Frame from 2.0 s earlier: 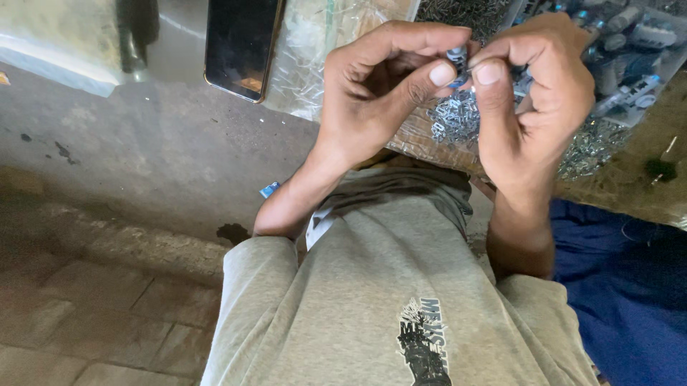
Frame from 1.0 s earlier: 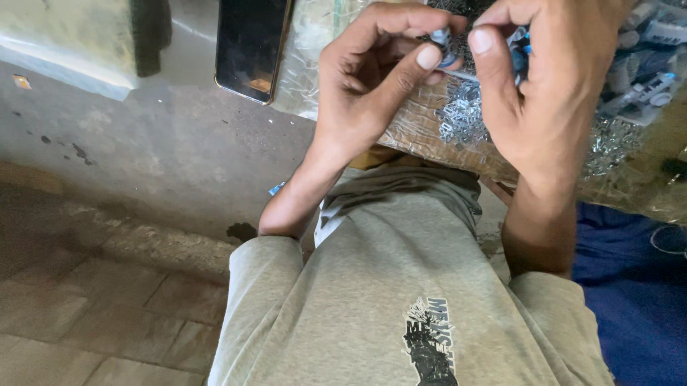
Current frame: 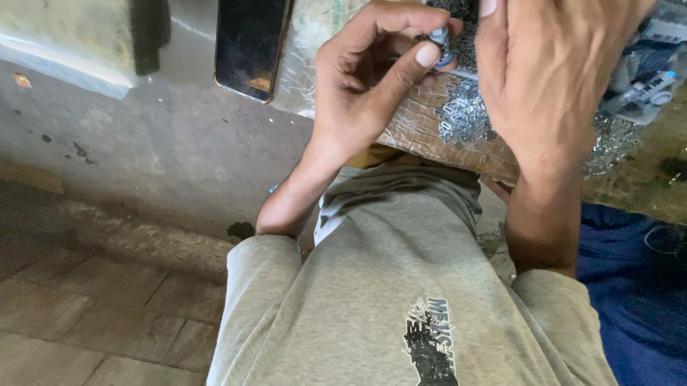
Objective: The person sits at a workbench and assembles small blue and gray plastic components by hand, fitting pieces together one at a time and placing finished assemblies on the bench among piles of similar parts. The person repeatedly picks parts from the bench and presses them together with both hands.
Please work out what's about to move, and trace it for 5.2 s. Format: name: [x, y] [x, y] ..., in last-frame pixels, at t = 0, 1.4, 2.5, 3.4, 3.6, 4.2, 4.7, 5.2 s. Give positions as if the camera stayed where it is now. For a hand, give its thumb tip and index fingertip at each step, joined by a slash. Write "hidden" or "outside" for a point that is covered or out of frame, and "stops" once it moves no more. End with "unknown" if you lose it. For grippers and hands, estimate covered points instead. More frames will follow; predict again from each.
small gray cylinder with blue end: [441, 48] [461, 62] [464, 48] [447, 34] [452, 17] [454, 16] [487, 43] [473, 184]
left hand: [429, 54]/[430, 28] [456, 64]/[464, 34] [454, 52]/[465, 18] [439, 47]/[427, 15] [444, 31]/outside [449, 27]/outside [453, 33]/[472, 22] [462, 185]/[471, 166]
right hand: [515, 29]/[514, 13] [494, 61]/[501, 56] [494, 74]/[504, 51] [681, 200]/outside [647, 206]/[662, 194] [542, 196]/[554, 184] [523, 191]/[523, 198] [483, 212]/[494, 212]

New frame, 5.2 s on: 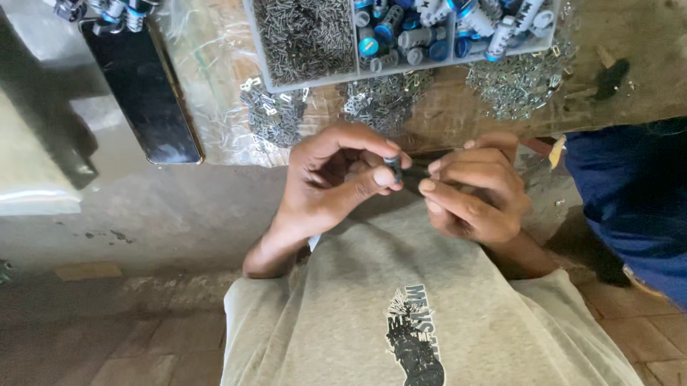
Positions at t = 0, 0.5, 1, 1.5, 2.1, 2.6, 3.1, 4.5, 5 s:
small gray cylinder with blue end: [394, 170] [410, 177] [406, 173] [420, 202] [403, 175] [409, 178] [417, 197] [393, 178] [395, 182]
left hand: [385, 176]/[385, 155] [398, 182]/[405, 157] [397, 178]/[404, 152] [414, 217]/[422, 195] [401, 186]/[407, 164] [403, 188]/[411, 166] [408, 201]/[412, 184] [390, 183]/[392, 160] [393, 189]/[393, 169]
right hand: [423, 190]/[427, 189] [423, 170]/[436, 174] [417, 173]/[430, 169] [423, 211]/[440, 188] [445, 152]/[467, 118] [421, 172]/[425, 173] [410, 197]/[432, 189] [395, 172]/[423, 189] [392, 185]/[420, 201]

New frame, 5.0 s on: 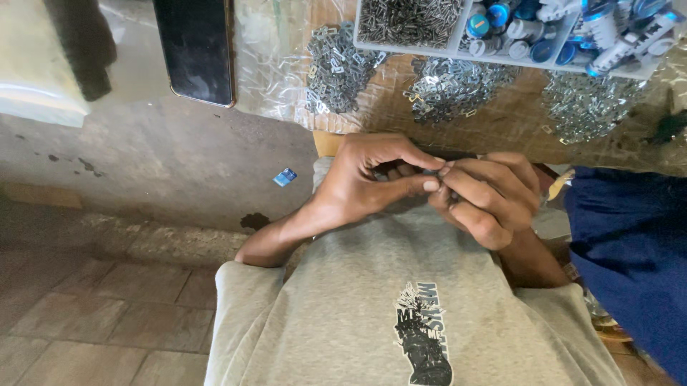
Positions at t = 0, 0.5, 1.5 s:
small gray cylinder with blue end: [436, 176] [434, 174] [411, 174]
left hand: [431, 183]/[437, 162] [429, 182]/[436, 160] [405, 182]/[412, 166]
right hand: [432, 178]/[458, 200] [434, 174]/[453, 197] [427, 169]/[441, 139]

